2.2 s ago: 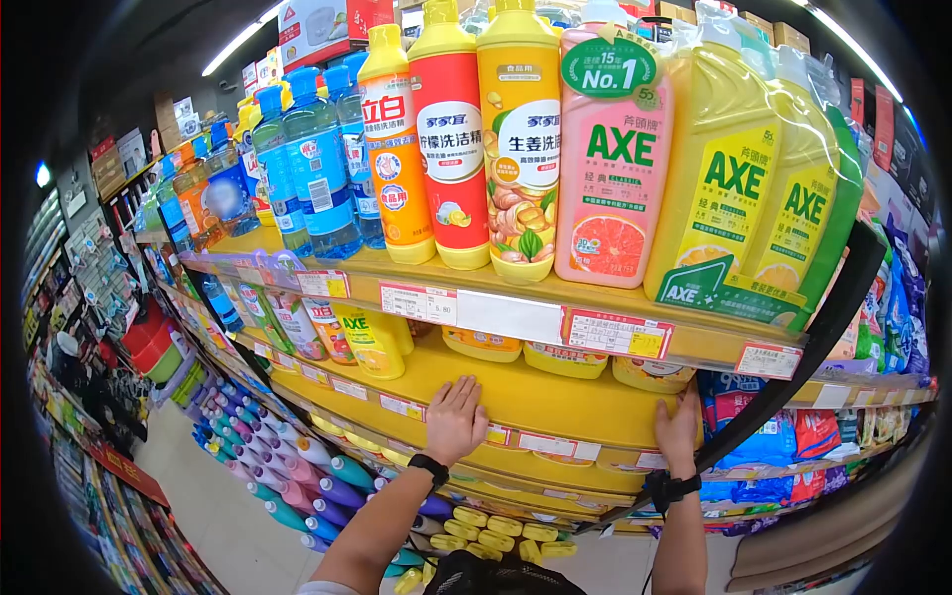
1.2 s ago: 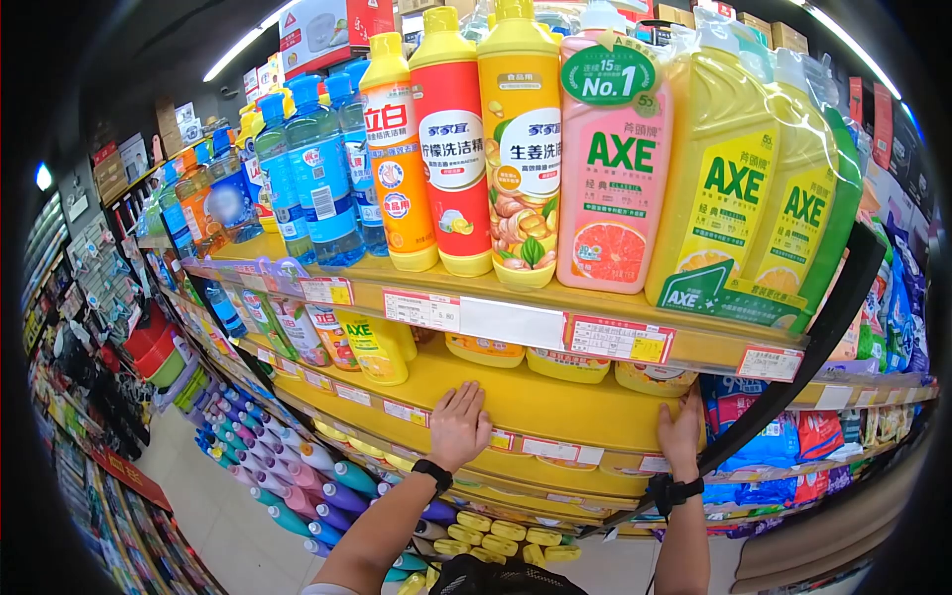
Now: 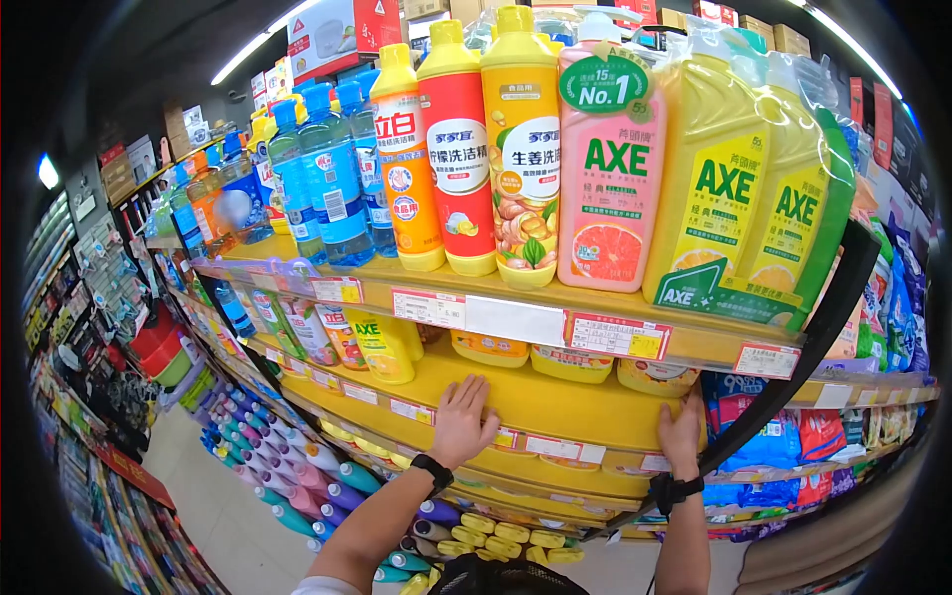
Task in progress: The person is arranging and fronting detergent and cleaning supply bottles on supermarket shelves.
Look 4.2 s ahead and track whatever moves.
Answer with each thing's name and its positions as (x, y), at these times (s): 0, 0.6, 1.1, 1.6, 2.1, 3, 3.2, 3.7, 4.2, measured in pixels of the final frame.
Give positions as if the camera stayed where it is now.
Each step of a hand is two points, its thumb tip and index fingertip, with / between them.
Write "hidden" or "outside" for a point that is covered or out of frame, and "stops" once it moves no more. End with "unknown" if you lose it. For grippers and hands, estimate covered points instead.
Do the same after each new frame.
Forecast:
yellow detergent jug with orange label: (489, 350) (489, 350) (505, 355) (502, 356) (492, 376) (482, 377) (484, 378) (486, 378) (512, 376)
yellow detergent jug with red and white label: (657, 378) (657, 378) (657, 378) (657, 378) (657, 378) (640, 372) (622, 367) (575, 359) (576, 364)
left hand: (490, 411)/(485, 385) (520, 339)/(520, 316) (521, 311)/(519, 289) (520, 306)/(518, 281) (511, 357)/(515, 312) (519, 360)/(507, 308) (520, 360)/(508, 309) (519, 359)/(507, 309) (560, 370)/(549, 316)
right hand: (667, 408)/(692, 381) (666, 407)/(690, 386) (666, 409)/(691, 386) (667, 408)/(694, 383) (667, 410)/(693, 382) (659, 381)/(683, 350) (640, 381)/(660, 353) (590, 376)/(616, 341) (577, 416)/(606, 372)

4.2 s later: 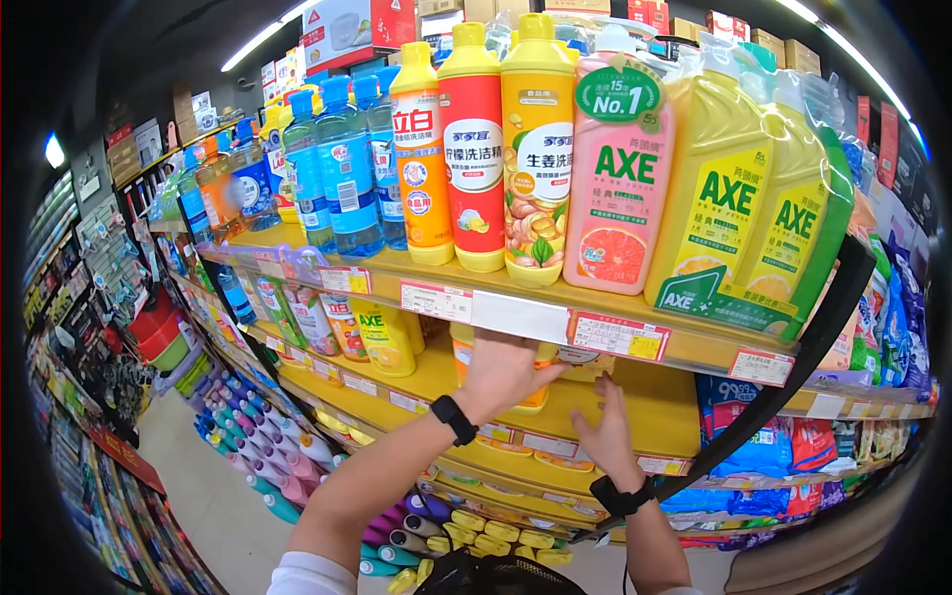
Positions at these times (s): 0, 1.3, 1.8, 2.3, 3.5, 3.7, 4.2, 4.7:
yellow detergent jug with orange label: (513, 372) (637, 378) (652, 380) stops
left hand: (560, 368)/(552, 315) (711, 378)/(712, 354) (558, 412)/(559, 379) (470, 384)/(463, 378) stops
right hand: (574, 415)/(604, 373) (662, 390)/(696, 365) (655, 419)/(687, 400) (663, 421)/(684, 399) (642, 407)/(644, 424) stops

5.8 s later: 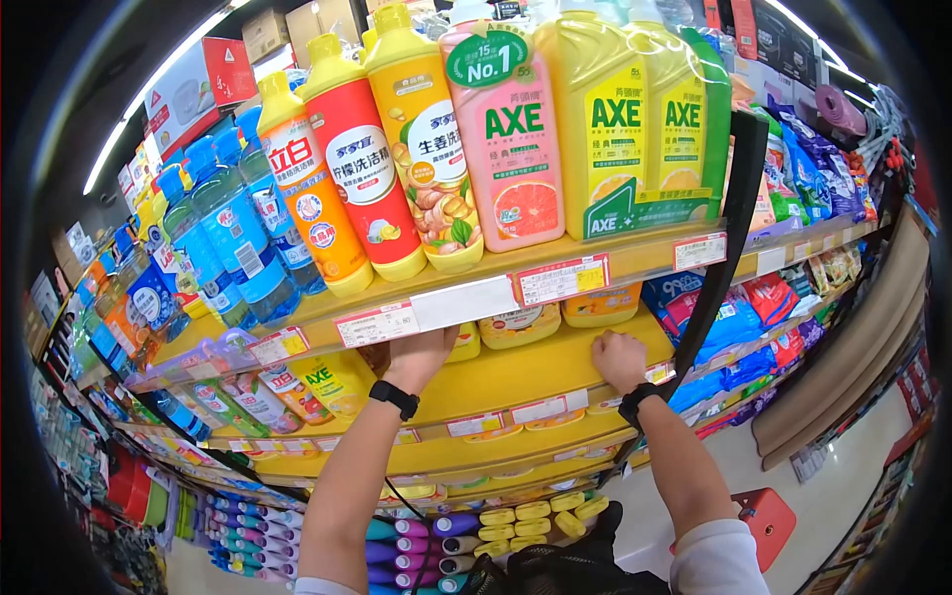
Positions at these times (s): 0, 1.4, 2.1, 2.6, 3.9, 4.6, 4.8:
yellow detergent jug with orange label: (601, 308) (601, 308) (601, 308) (592, 310) (507, 328) (489, 334) (489, 334)
yellow OMO detergent jug: (463, 344) (450, 369) (445, 370) (440, 370) (439, 374) (518, 354) (568, 341)
left hand: (459, 320)/(447, 298) (464, 346)/(442, 298) (463, 348)/(430, 305) (462, 346)/(431, 305) (465, 347)/(434, 306) (589, 329)/(561, 285) (632, 319)/(614, 279)
right hand: (600, 339)/(606, 347) (599, 339)/(605, 346) (622, 295)/(637, 269) (608, 296)/(622, 271) (529, 358)/(553, 319) (552, 392)/(577, 340) (594, 377)/(615, 338)

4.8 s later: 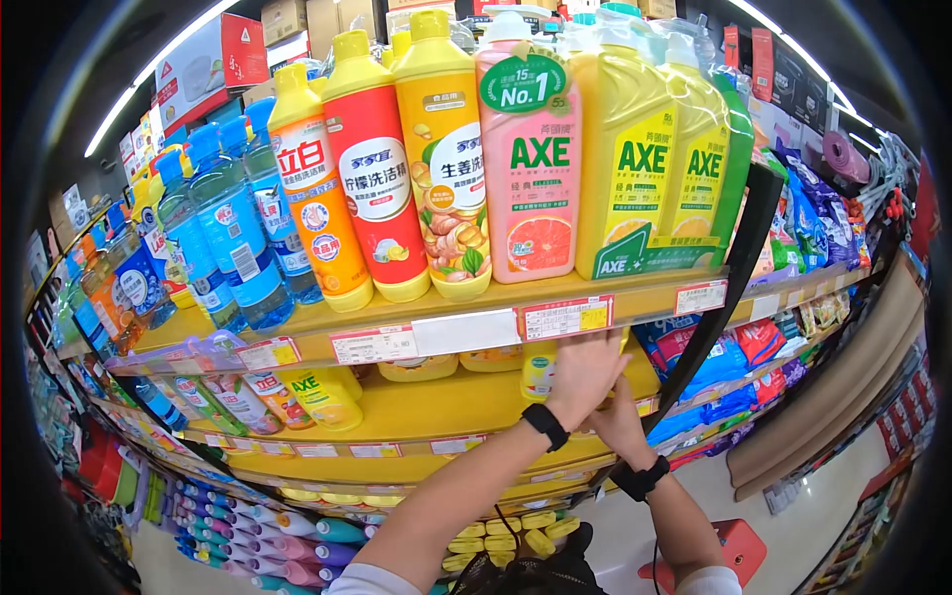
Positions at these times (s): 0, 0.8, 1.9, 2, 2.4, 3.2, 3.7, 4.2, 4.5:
yellow OMO detergent jug: (559, 370) hidden (578, 341) stops
left hand: (625, 355)/(613, 315) (628, 318)/(626, 300) (534, 392)/(520, 361) (494, 396)/(477, 374) (412, 406)/(398, 400) (429, 362)/(420, 341) (437, 329)/(435, 311) (442, 325)/(438, 297) (448, 331)/(446, 307)
right hand: (582, 407)/(606, 371) (600, 353)/(609, 326) (591, 374)/(596, 363) (585, 374)/(586, 368) (565, 372)/(565, 371) stops

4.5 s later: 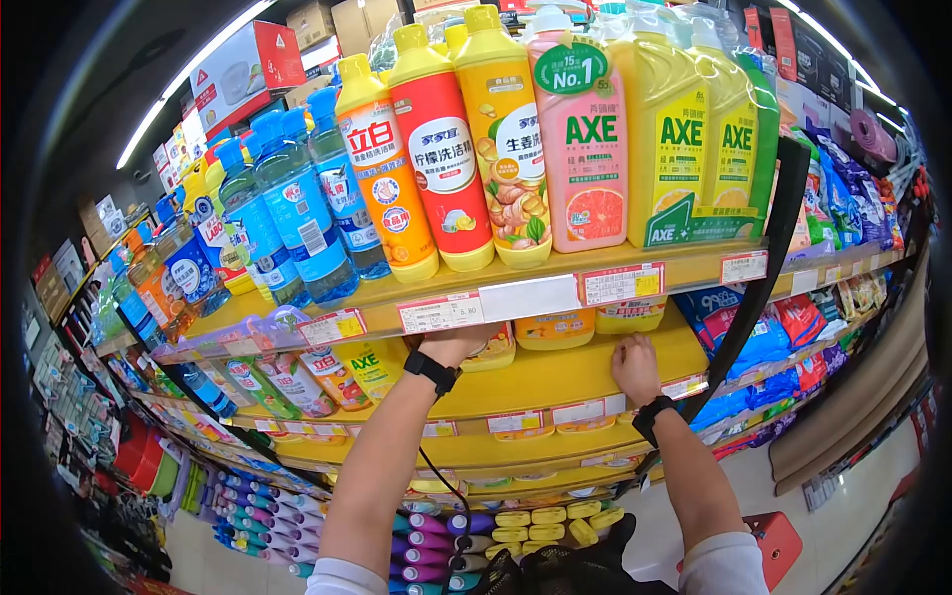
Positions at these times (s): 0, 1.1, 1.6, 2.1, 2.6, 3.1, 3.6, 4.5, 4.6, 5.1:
yellow OMO detergent jug: (629, 317) (630, 312) (613, 317) (546, 324) (556, 326) stops
yellow detergent jug with red and white label: (489, 348) (464, 367) (463, 364) (470, 369) (477, 370) (557, 348) (635, 321) (636, 312) stops
left hand: (506, 307)/(503, 285) (509, 339)/(480, 295) (508, 341)/(480, 295) (509, 334)/(483, 294) (516, 334)/(484, 297) (619, 319)/(590, 309) (693, 302)/(678, 275) (681, 292)/(673, 282) (683, 318)/(673, 289) (471, 335)/(416, 311)
right hand: (620, 349)/(621, 350) (658, 303)/(660, 278) (645, 305)/(643, 290) (570, 330)/(578, 286) (559, 369)/(571, 332) (576, 387)/(598, 342) (649, 351)/(669, 327) (654, 323)/(664, 305) (653, 326)/(664, 298) (654, 341)/(669, 315)

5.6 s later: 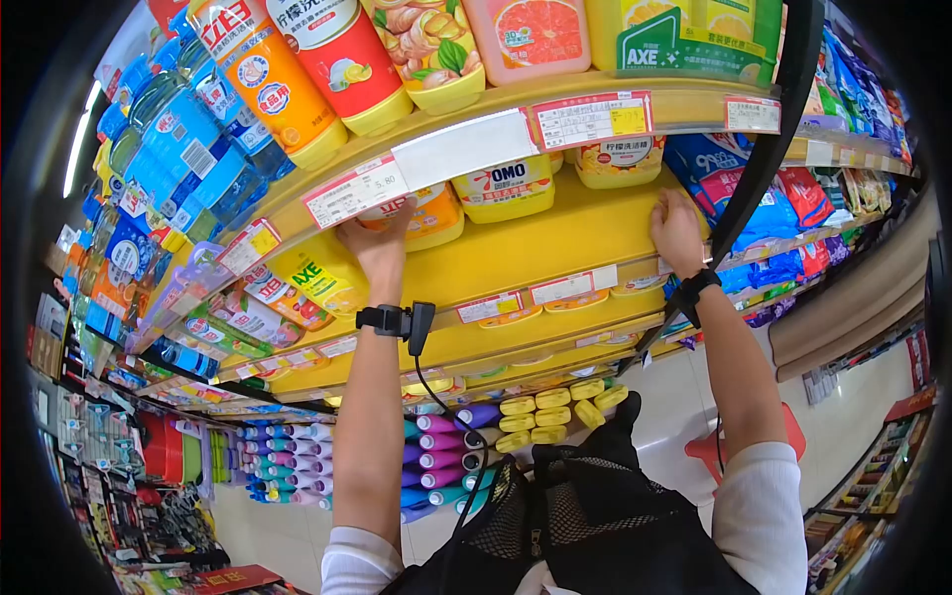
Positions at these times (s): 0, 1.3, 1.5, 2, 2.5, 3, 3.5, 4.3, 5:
yellow detergent jug with orange label: (422, 219) (454, 215) (451, 215) (448, 222) (416, 247) (406, 252) (407, 251) (418, 246) (633, 195)
yellow detergent jug with red and white label: (617, 162) (617, 162) (617, 162) (617, 162) (617, 162) (621, 161) (587, 171) (525, 189) (525, 189)
left hand: (408, 203)/(363, 191) (479, 183)/(454, 149) (477, 177)/(459, 142) (476, 173)/(460, 139) (469, 223)/(415, 172) (469, 219)/(418, 173) (469, 218)/(419, 173) (480, 213)/(428, 167) (704, 166)/(681, 126)
right hand: (661, 207)/(663, 192) (530, 185)/(534, 170) (567, 217)/(578, 213) (603, 224)/(613, 231) (620, 194)/(625, 196) (650, 147)/(651, 129) (615, 157)/(617, 144) (562, 215)/(571, 172) (660, 232)/(667, 182)

